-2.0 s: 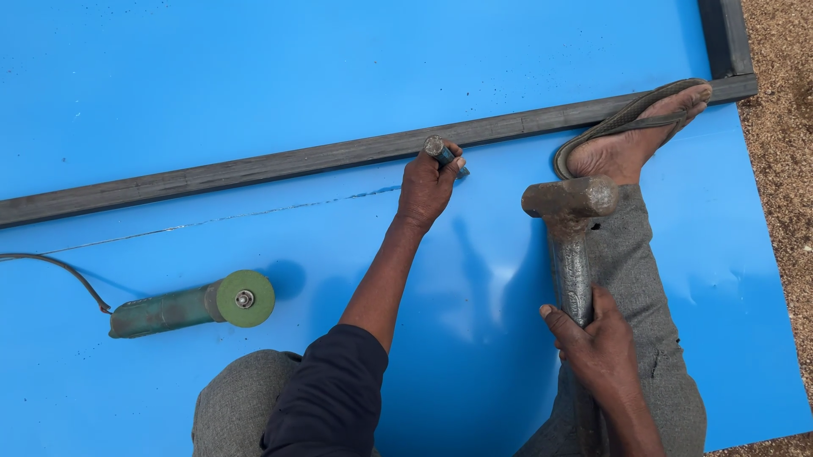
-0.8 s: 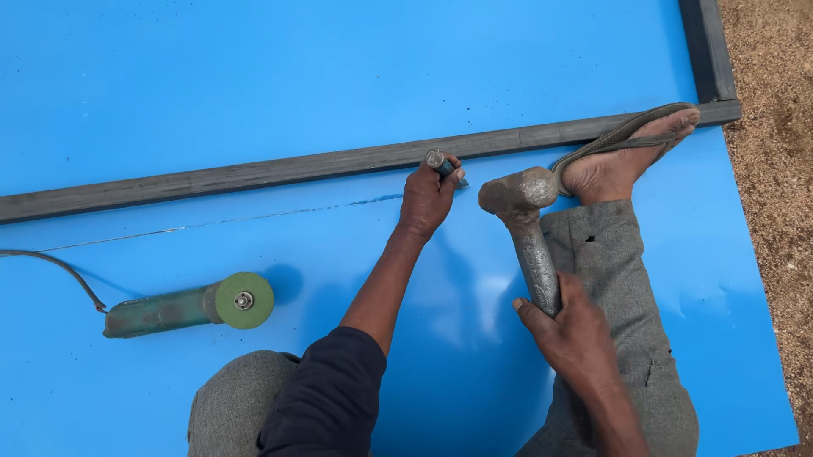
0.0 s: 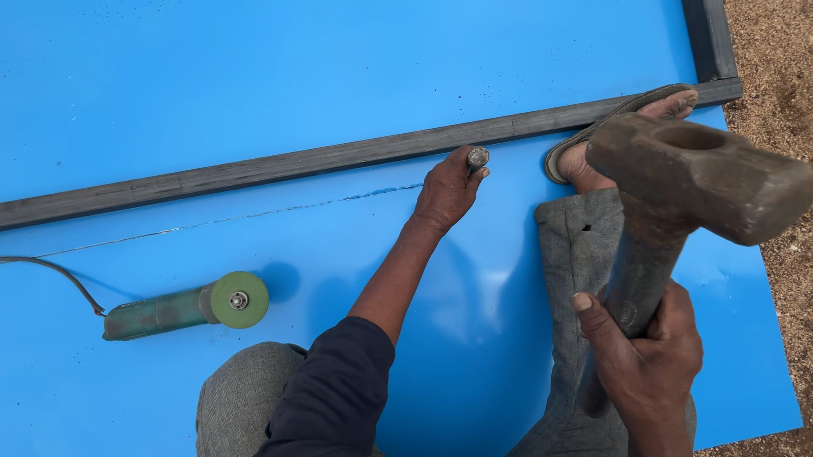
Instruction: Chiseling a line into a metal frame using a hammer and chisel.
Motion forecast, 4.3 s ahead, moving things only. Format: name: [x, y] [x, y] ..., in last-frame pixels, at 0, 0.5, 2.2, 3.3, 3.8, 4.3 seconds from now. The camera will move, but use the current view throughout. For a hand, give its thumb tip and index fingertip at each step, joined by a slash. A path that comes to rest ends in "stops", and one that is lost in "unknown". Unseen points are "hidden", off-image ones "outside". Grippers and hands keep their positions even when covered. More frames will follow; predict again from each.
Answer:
steel hammer with metal handle: [650, 254] [526, 251] hidden hidden hidden hidden
teal steel chisel: [474, 165] [441, 170] hidden hidden hidden [411, 237]
green corded angle grinder: [184, 308] [184, 308] [184, 308] [184, 308] [184, 308] [176, 293]
left hand: [485, 170]/[477, 160] [460, 166]/[453, 160] unknown
right hand: [580, 300]/[614, 294] [510, 294]/[533, 284] unknown

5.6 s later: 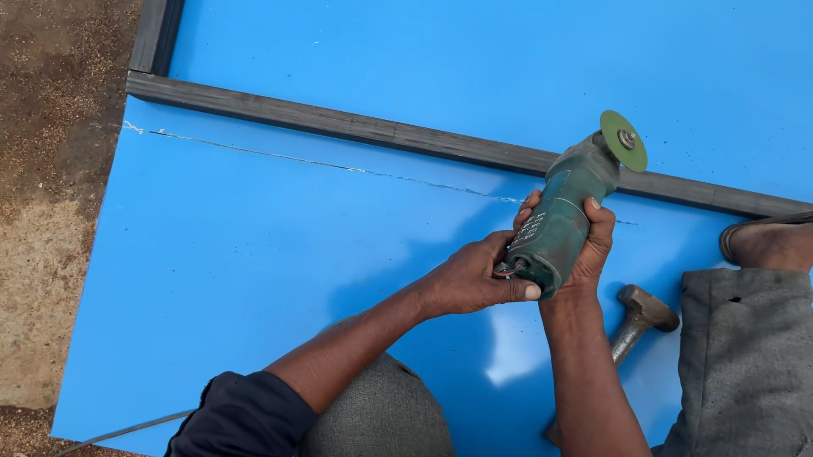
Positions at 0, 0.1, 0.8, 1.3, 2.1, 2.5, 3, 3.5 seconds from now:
teal steel chisel: [575, 277] [575, 277] [575, 277] [575, 277] [575, 277] [575, 277] [581, 262] [572, 326]
green corded angle grinder: [569, 209] [569, 212] [568, 219] [566, 221] [472, 256] [376, 280] [373, 272] [368, 252]
left hand: [538, 292]/[518, 238] [542, 300]/[521, 223] [547, 304]/[559, 243] [549, 315]/[567, 247] [353, 365]/[352, 352] [378, 313]/[355, 299] [389, 320]/[351, 297] [362, 274]/[334, 257]
right hand: [592, 203]/[545, 190] [591, 203]/[546, 192] [589, 214]/[543, 201] [590, 215]/[538, 204] [467, 265]/[448, 257] [380, 283]/[382, 284] [586, 290]/[613, 285] [574, 324]/[565, 333]

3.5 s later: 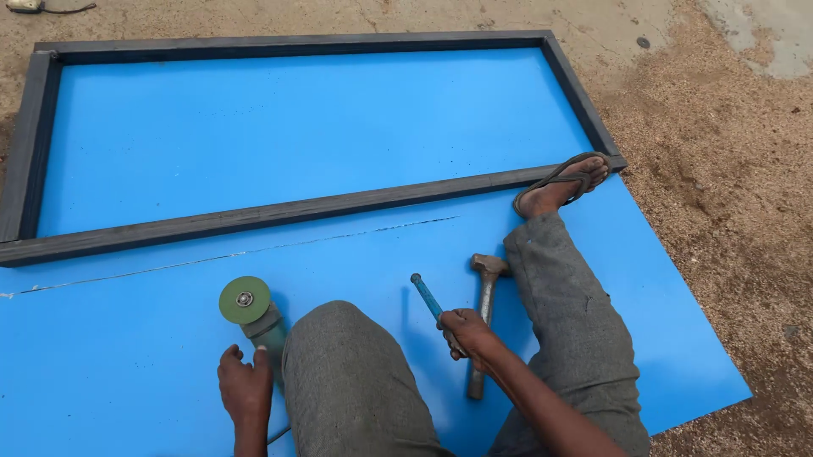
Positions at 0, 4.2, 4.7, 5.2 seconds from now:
steel hammer with metal handle: [485, 308] [485, 308] [431, 301] [456, 305]
teal steel chisel: [437, 312] [502, 168] [434, 154] [433, 157]
green corded angle grinder: [263, 329] [230, 324] stops
left hand: [263, 350]/[233, 348] [453, 160]/[444, 150] [427, 183]/[424, 177] [435, 187]/[433, 182]
right hand: [440, 311]/[440, 323] [713, 279]/[705, 278] [419, 327]/[439, 314] [447, 321]/[451, 320]

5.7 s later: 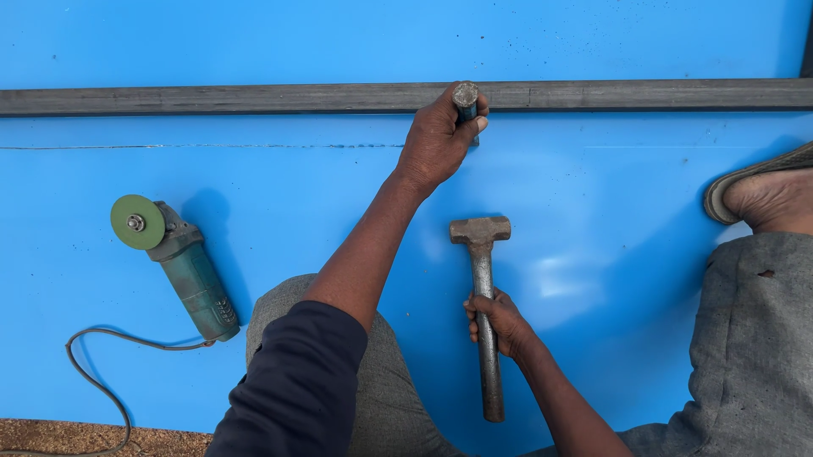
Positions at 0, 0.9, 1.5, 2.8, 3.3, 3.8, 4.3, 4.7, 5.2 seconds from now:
steel hammer with metal handle: [484, 289] [564, 253] [559, 221] [591, 263] [594, 261] hidden [589, 243] [628, 265] [616, 253]
teal steel chisel: [467, 112] [475, 118] [491, 121] [459, 116] [467, 117] [487, 118] [487, 133] [415, 100] [470, 104]
left hand: [487, 121]/[485, 110] [489, 130]/[484, 119] [499, 136]/[497, 120] [472, 123]/[471, 114] [481, 121]/[478, 114] [499, 124]/[495, 117] [497, 138]/[496, 130] [418, 86]/[412, 80] [481, 107]/[480, 99]
right hand: [464, 304]/[472, 301] [536, 279]/[561, 271] [541, 248]/[569, 230] [551, 287]/[574, 275] [556, 287]/[582, 271] [620, 225]/[681, 210] [558, 270]/[589, 261] [583, 280]/[606, 275] [574, 275]/[598, 266]

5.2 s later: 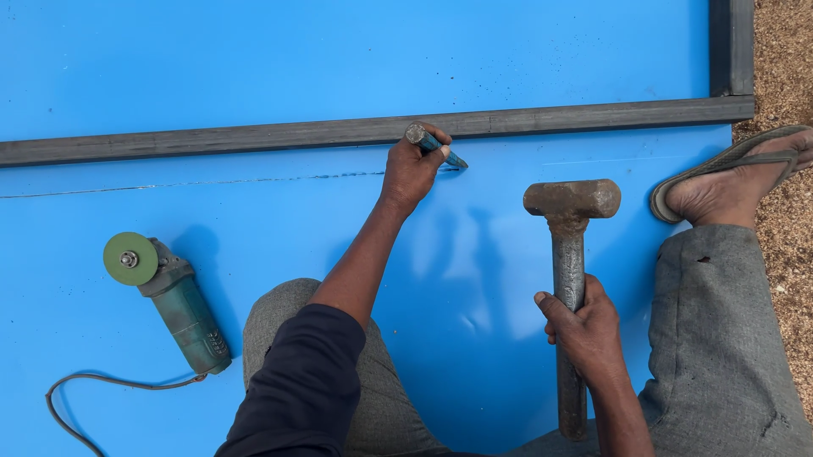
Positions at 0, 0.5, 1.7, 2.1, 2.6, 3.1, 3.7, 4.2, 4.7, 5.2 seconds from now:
steel hammer with metal handle: [569, 273] [562, 272] [575, 265] [590, 269] [576, 269] [575, 269] [580, 268] [534, 203] [592, 270] [598, 274]
teal steel chisel: [438, 149] [438, 151] [467, 161] [460, 144] [464, 148] [466, 155] [469, 152] [477, 167] [500, 167] [470, 149]
left hand: [448, 151]/[446, 144] [449, 152]/[448, 145] [479, 168]/[475, 159] [475, 149]/[472, 142] [478, 151]/[475, 145] [485, 159]/[481, 152] [484, 157]/[480, 151] [492, 170]/[489, 156] [509, 175]/[509, 164] [485, 154]/[481, 147]
right hand: [540, 295]/[560, 286] [534, 298]/[553, 286] [544, 293]/[567, 281] [559, 293]/[580, 286] [547, 292]/[566, 285] [546, 294]/[570, 282] [550, 294]/[575, 278] [528, 240]/[564, 220] [559, 298]/[586, 288] [565, 298]/[591, 286]

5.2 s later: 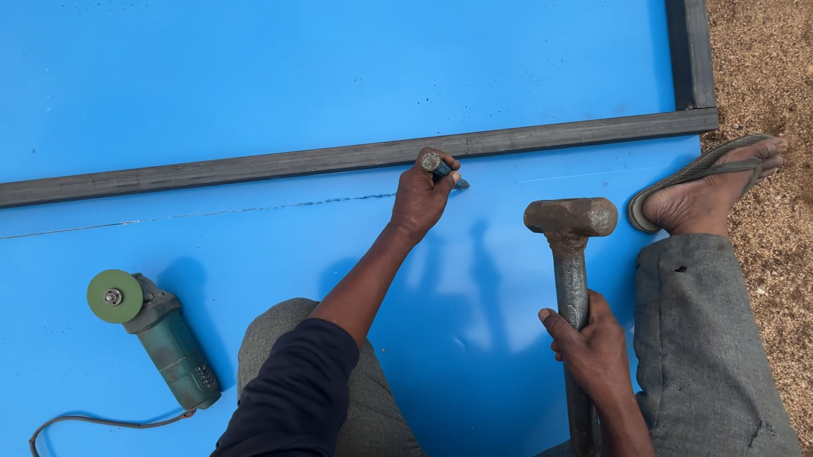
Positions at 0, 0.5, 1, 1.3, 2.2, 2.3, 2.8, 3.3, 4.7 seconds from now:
steel hammer with metal handle: [572, 288] [586, 273] [529, 249] [571, 284] [599, 249] [527, 233] [572, 293] stops
teal steel chisel: [443, 171] [452, 178] [451, 166] [459, 173] [480, 179] [483, 182] [502, 201] [460, 167] [457, 162]
left hand: [458, 176]/[454, 169] [470, 186]/[466, 177] [466, 178]/[465, 169] [475, 176]/[472, 170] [488, 187]/[482, 178] [482, 187]/[476, 178] [504, 206]/[505, 194] [474, 175]/[473, 168] [471, 164]/[467, 157]
right hand: [542, 313]/[566, 300] [548, 302]/[583, 288] [508, 290]/[539, 267] [542, 311]/[567, 295] [544, 271]/[571, 273] [524, 270]/[554, 255] [545, 318]/[565, 309] stops

